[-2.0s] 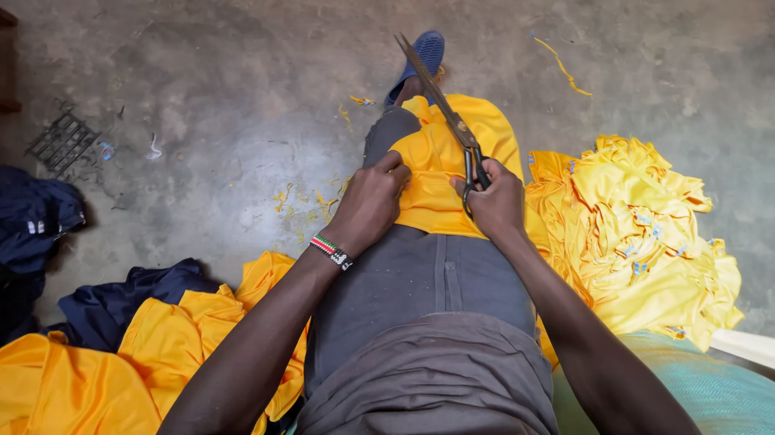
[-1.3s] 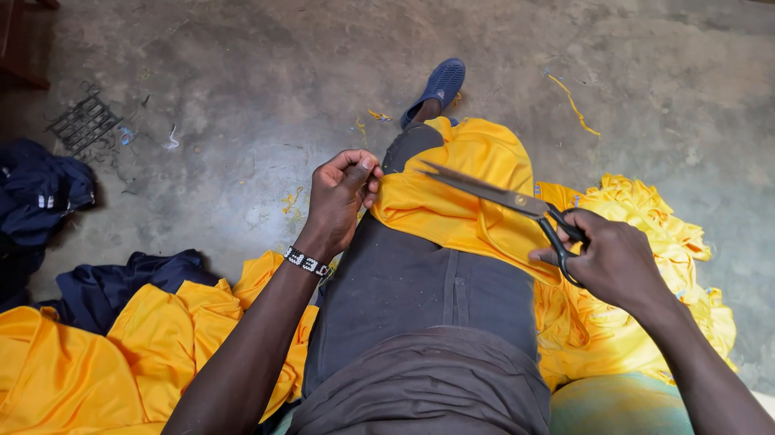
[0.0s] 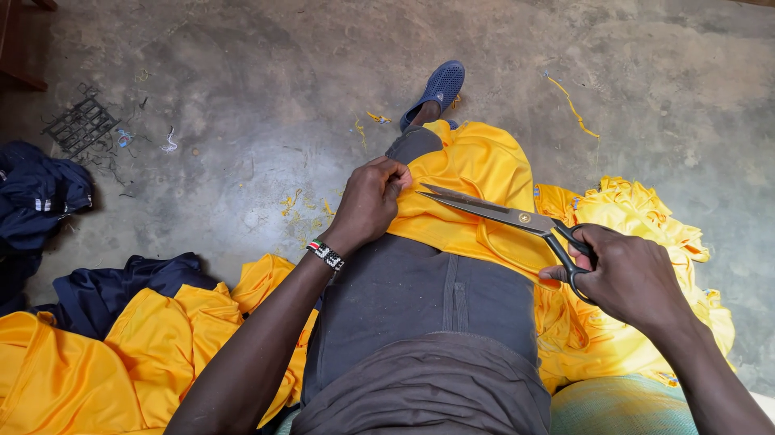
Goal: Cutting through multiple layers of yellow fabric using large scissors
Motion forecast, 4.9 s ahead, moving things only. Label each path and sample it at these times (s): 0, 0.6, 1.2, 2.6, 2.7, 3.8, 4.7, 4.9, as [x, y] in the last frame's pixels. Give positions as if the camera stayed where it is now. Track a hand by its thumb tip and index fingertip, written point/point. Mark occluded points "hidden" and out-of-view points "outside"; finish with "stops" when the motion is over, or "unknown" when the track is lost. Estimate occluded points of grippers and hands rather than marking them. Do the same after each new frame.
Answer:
large black-handled scissors: [521, 219] [520, 203] [514, 127] [495, 193] [494, 194] [485, 198] [499, 247] [502, 244]
yellow fabric garment: [470, 193] [464, 199] [452, 191] [458, 193] [456, 196] stops
left hand: [396, 183]/[406, 187] [319, 149]/[328, 148] [381, 199]/[374, 193] [401, 226]/[403, 214] [399, 215]/[404, 214] [389, 227]/[401, 224] [386, 220]/[392, 223] [370, 211]/[376, 213]
right hand: [547, 273]/[585, 261] [535, 255]/[575, 254] [514, 187]/[529, 184] [488, 249]/[503, 243] [488, 249]/[504, 243] [487, 253]/[504, 245] [556, 300]/[581, 297] [550, 297]/[582, 298]

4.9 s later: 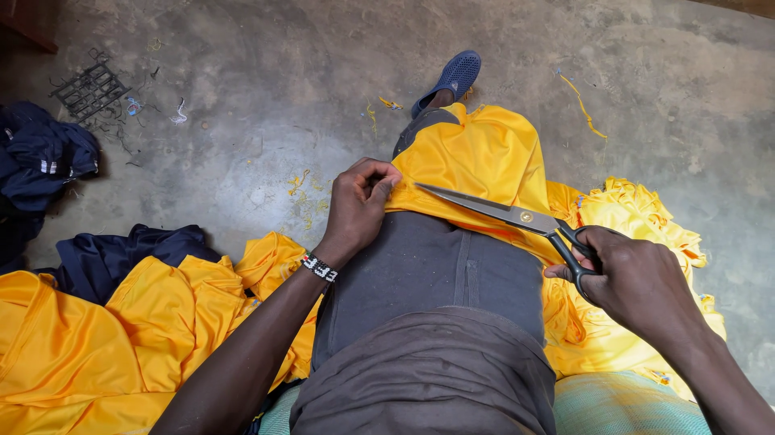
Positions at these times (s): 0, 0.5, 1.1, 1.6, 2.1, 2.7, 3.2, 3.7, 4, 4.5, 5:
large black-handled scissors: [522, 217] [512, 223] [487, 217] [497, 197] [388, 152] [579, 73] [716, 94] [701, 189] [591, 183] [576, 187] [545, 185]
yellow fabric garment: [477, 172] [476, 170] [473, 172] [468, 173] [481, 163] [515, 178] [526, 166] [511, 151] [484, 146] [475, 148] [461, 154]
left hand: [394, 176]/[399, 179] [394, 191]/[398, 193] [384, 198]/[392, 199] [323, 173]/[328, 163] [396, 182]/[394, 178] [497, 123]/[503, 121] [441, 135]/[460, 116] [401, 75]/[423, 48] [392, 75]/[376, 79] [377, 60]/[384, 56] [369, 93]/[371, 89]
right hand: [567, 271]/[601, 271] [587, 274]/[586, 264] [534, 247]/[554, 237] [514, 250]/[557, 249] [407, 201]/[432, 192] [537, 139]/[556, 139] [645, 163]/[660, 152] [646, 239]/[660, 231] [567, 240]/[591, 240] [553, 239]/[577, 250] [532, 236]/[553, 244]

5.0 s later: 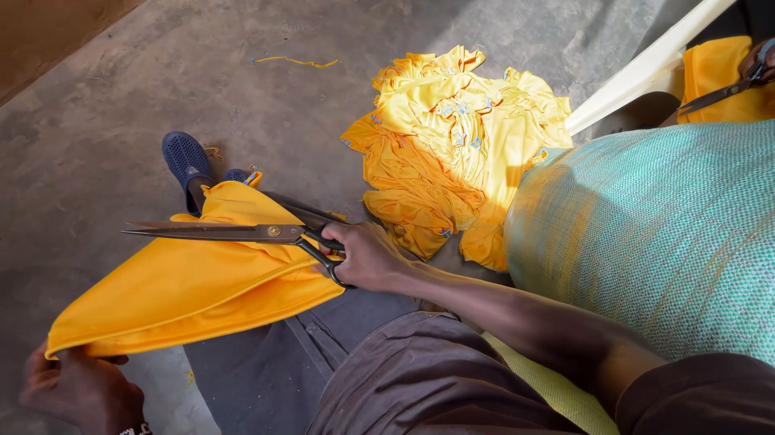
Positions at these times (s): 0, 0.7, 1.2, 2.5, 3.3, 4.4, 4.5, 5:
large black-handled scissors: [269, 233] [274, 227] [278, 225] [276, 227] [234, 272] [355, 260] [352, 263] [344, 274]
yellow fabric garment: [200, 280] [221, 270] [223, 270] [226, 265] [186, 284] [197, 284] [198, 284] [205, 280]
left hand: [74, 338]/[71, 333] [98, 335]/[94, 334] [98, 336]/[94, 334] [287, 304]/[284, 298] [277, 287]/[274, 280] [282, 301]/[255, 293] [286, 300]/[259, 296] [294, 301]/[261, 299]
right hand: [312, 268]/[331, 254] [319, 258]/[335, 246] [320, 256]/[336, 244] [319, 258]/[336, 248] [285, 328]/[288, 303] [407, 303]/[421, 265] [405, 306]/[419, 269] [392, 322]/[415, 277]

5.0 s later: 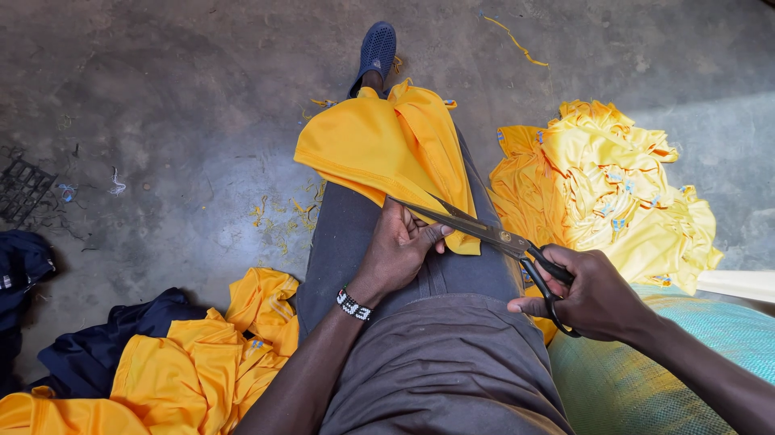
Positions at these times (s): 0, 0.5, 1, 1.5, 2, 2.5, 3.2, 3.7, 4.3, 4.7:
large black-handled scissors: [500, 239] [484, 233] [483, 230] [472, 224] [469, 234] [470, 231] [463, 233] [450, 229] stops
yellow fabric garment: [394, 155] [388, 154] [388, 155] [390, 155] [388, 157] [386, 159] [380, 157] stops
left hand: [450, 227]/[427, 204] [432, 223]/[417, 192] [440, 222]/[420, 193] [433, 223]/[413, 190] [423, 226]/[402, 192] [412, 220]/[398, 185] [407, 225]/[374, 166] [409, 225]/[379, 177] [399, 214]/[378, 177] [396, 217]/[369, 173]
right hand: [509, 309]/[566, 291] [500, 303]/[536, 282] [505, 293]/[535, 282] [487, 292]/[522, 266] [481, 301]/[519, 276] [486, 294]/[522, 283] [477, 298]/[515, 285] [460, 301]/[500, 280] [462, 303]/[501, 280] [466, 306]/[500, 278]

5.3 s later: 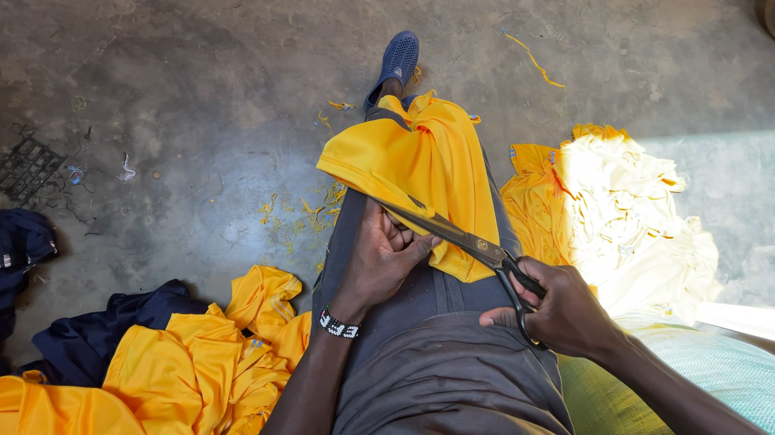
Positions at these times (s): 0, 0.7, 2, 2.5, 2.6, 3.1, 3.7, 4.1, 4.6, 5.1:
large black-handled scissors: [477, 247] [476, 246] [468, 235] [474, 241] [469, 238] [476, 241] [478, 251] [480, 256] [469, 247] [462, 240]
yellow fabric garment: [417, 172] [418, 176] [420, 175] [423, 174] [424, 175] [429, 177] stops
left hand: [437, 239]/[413, 192] [431, 236]/[407, 190] [423, 224]/[402, 184] [428, 231]/[397, 172] [431, 232]/[402, 178] [409, 208]/[408, 188] [424, 226]/[402, 176] [427, 227]/[402, 175] [432, 229]/[406, 178] [436, 231]/[409, 176]
right hand: [483, 322]/[529, 299] [481, 314]/[536, 299] [472, 316]/[520, 286] [479, 314]/[524, 294] [473, 313]/[525, 293] [480, 310]/[532, 298] [478, 323]/[527, 306] [484, 329]/[539, 314] [464, 324]/[512, 306] [458, 314]/[505, 299]

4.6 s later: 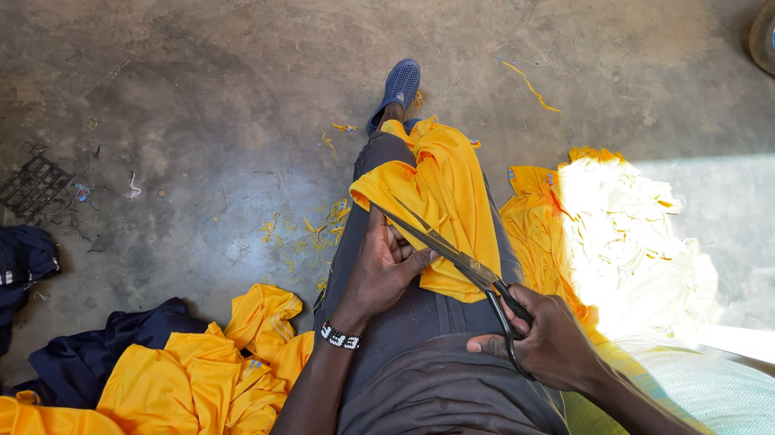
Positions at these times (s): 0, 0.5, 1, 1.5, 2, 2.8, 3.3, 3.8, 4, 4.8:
large black-handled scissors: [472, 268] [465, 261] [465, 255] [474, 262] [485, 272] [480, 269] [475, 260] [475, 254] [466, 245] [474, 242]
left hand: [437, 251]/[412, 202] [441, 253]/[414, 200] [444, 253]/[416, 210] [424, 230]/[415, 203] [435, 237]/[413, 189] [444, 238]/[416, 182] [444, 238]/[412, 178] [447, 240]/[418, 186] [445, 242]/[411, 184] [447, 242]/[411, 184]
right hand: [468, 345]/[515, 327] [462, 335]/[508, 321] [462, 325]/[516, 313] [470, 336]/[524, 324] [481, 346]/[539, 338] [473, 339]/[521, 337] [468, 335]/[512, 320] [467, 324]/[518, 316] [460, 318]/[509, 304] [477, 302]/[514, 301]

